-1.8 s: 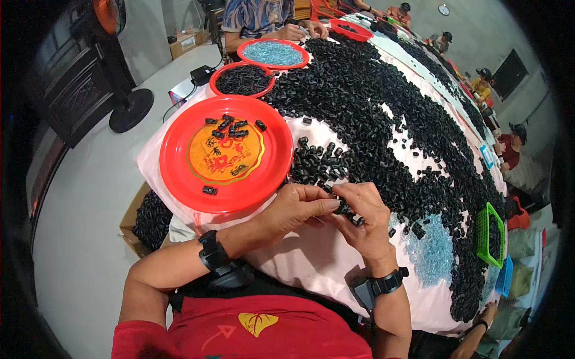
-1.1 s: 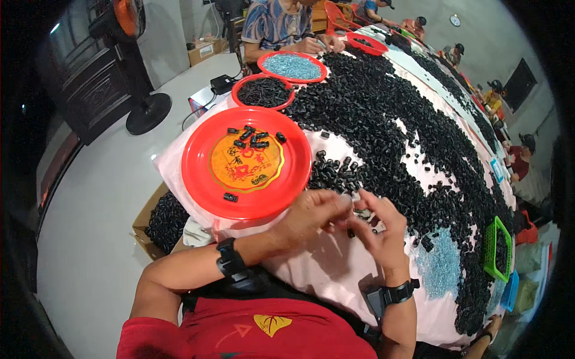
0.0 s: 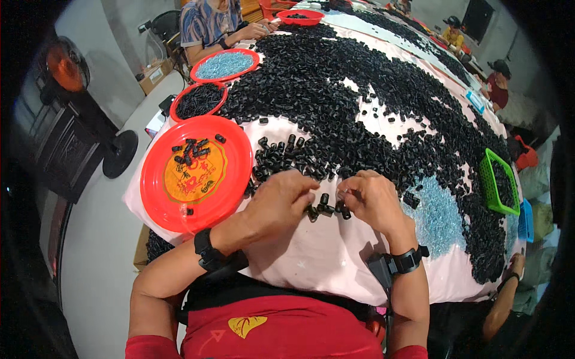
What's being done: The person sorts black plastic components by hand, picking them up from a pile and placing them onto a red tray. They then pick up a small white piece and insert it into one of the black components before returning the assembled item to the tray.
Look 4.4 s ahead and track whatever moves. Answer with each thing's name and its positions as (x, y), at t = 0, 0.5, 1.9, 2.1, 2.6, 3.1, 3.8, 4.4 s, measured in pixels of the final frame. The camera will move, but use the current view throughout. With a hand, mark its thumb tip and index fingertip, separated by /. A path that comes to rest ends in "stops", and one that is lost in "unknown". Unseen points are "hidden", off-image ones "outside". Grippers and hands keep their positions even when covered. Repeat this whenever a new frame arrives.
black plastic component: hidden hidden (318, 195) (317, 195) (303, 195) (305, 200) (313, 203) (314, 203)
left hand: (311, 197)/(314, 186) (305, 183)/(310, 176) (317, 202)/(319, 187) (315, 203)/(317, 187) (303, 202)/(305, 194) (307, 206)/(310, 199) (311, 211)/(314, 204) (311, 211)/(314, 204)
right hand: (348, 195)/(345, 188) (349, 184)/(349, 183) (327, 195)/(321, 186) (330, 197)/(320, 185) (333, 210)/(329, 202) (330, 211)/(326, 202) (322, 206)/(317, 197) (323, 206)/(318, 198)

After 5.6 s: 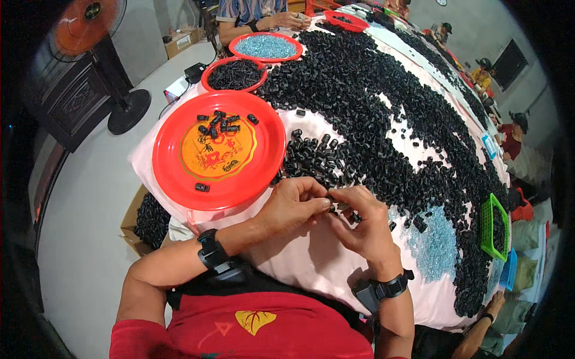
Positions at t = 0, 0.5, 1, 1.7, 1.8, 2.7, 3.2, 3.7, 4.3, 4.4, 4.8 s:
black plastic component: (331, 203) (329, 199) (332, 200) (335, 203) (335, 203) (333, 203) (334, 204) (338, 207) (341, 206) (333, 199) (247, 125)
left hand: (329, 203)/(328, 200) (330, 196)/(331, 198) (330, 194)/(332, 198) (329, 207)/(333, 217) (330, 205)/(334, 217) (327, 199)/(338, 210) (330, 208)/(334, 208) (332, 199)/(338, 211) (338, 207)/(337, 220) (333, 201)/(335, 211) (284, 175)/(301, 186)
right hand: (334, 214)/(333, 195) (327, 214)/(332, 185) (330, 210)/(332, 182) (331, 217)/(332, 192) (331, 214)/(332, 190) (326, 215)/(332, 184) (329, 216)/(331, 188) (328, 214)/(336, 189) (331, 215)/(335, 189) (332, 213)/(340, 183) (344, 215)/(341, 199)

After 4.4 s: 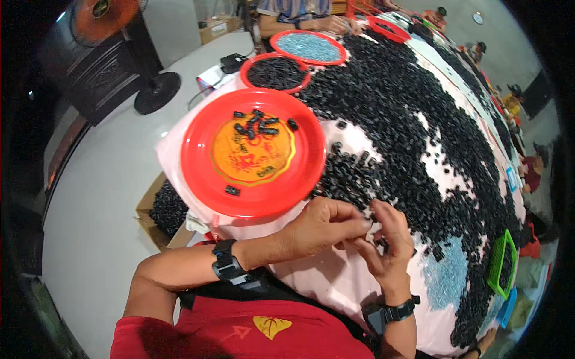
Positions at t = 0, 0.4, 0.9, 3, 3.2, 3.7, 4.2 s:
black plastic component: (365, 222) (289, 131) stops
left hand: (367, 227)/(365, 235) (324, 196)/(337, 207) (318, 286)/(335, 275) (350, 247)/(369, 222) (348, 245)/(365, 222) (359, 237)/(375, 217) (374, 229)/(390, 217)
right hand: (361, 235)/(375, 208) (371, 237)/(372, 222) (368, 241)/(371, 223) (399, 223)/(400, 214) (395, 224)/(395, 219) (402, 217)/(404, 215) (405, 217)/(410, 213)

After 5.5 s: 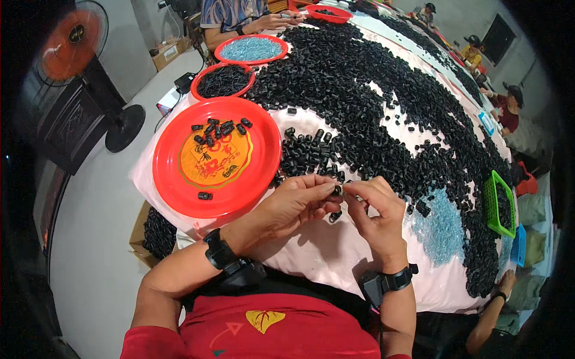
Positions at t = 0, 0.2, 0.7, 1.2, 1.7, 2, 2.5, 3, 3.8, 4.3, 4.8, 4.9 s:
black plastic component: (336, 190) (338, 192) (337, 192) (339, 194) (325, 185) (327, 191) (326, 194) (329, 196) stops
left hand: (328, 184)/(339, 184) (330, 187)/(341, 186) (330, 188)/(340, 189) (329, 190)/(339, 193) (319, 182)/(325, 185) (317, 190)/(326, 190) (320, 193)/(329, 192) (322, 196)/(332, 195) (324, 196)/(332, 199) (324, 199)/(331, 199) stops
right hand: (351, 197)/(344, 183) (352, 196)/(345, 184) (352, 196)/(346, 187) (355, 193)/(349, 181) (354, 196)/(352, 186) (350, 198)/(348, 187) (349, 196)/(348, 189) (342, 203)/(340, 191) (340, 205)/(337, 193) (340, 202)/(334, 190) stops

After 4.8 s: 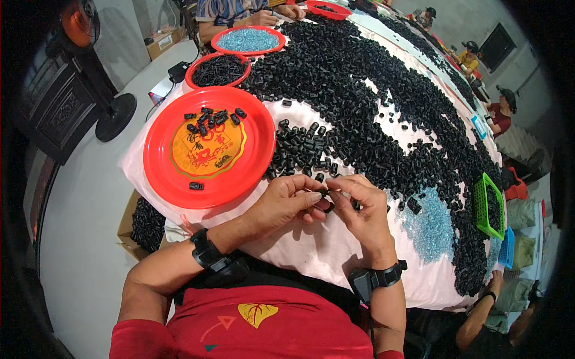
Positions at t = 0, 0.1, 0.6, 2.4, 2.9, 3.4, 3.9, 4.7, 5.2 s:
black plastic component: (323, 193) (324, 193) (325, 194) (323, 191) (326, 190) (329, 193) (340, 189) (333, 194) (340, 193)
left hand: (319, 195)/(325, 192) (320, 196)/(326, 192) (321, 198)/(326, 194) (319, 187)/(327, 189) (320, 185)/(330, 192) (321, 188)/(333, 201) (321, 183)/(334, 195) (330, 192)/(338, 205) (321, 184)/(335, 195)
right hand: (334, 195)/(328, 183) (335, 194)/(330, 182) (334, 196)/(331, 186) (320, 205)/(325, 181) (322, 202)/(324, 176) (326, 202)/(326, 183) stops

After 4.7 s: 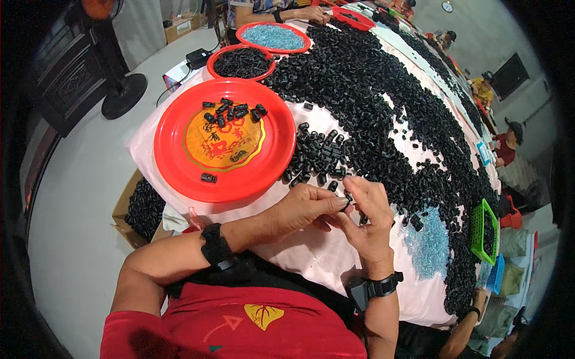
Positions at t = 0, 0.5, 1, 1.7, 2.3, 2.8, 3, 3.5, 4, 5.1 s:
black plastic component: (346, 203) (353, 203) (281, 132) (239, 140) stops
left hand: (343, 201)/(348, 214) (335, 192)/(347, 204) (270, 125)/(296, 136) (348, 189)/(350, 188) (349, 207)/(358, 197) (364, 185)/(366, 183) (365, 189)/(373, 185) (363, 190)/(370, 186) (372, 189)/(370, 184) (308, 201)/(317, 181)
right hand: (338, 210)/(345, 184) (340, 209)/(350, 189) (374, 192)/(380, 182) (386, 189)/(386, 180) (385, 189)/(384, 181) (380, 190)/(379, 183) (376, 193)/(375, 183) (378, 195)/(378, 184) (378, 195)/(376, 188) (369, 195)/(369, 179)

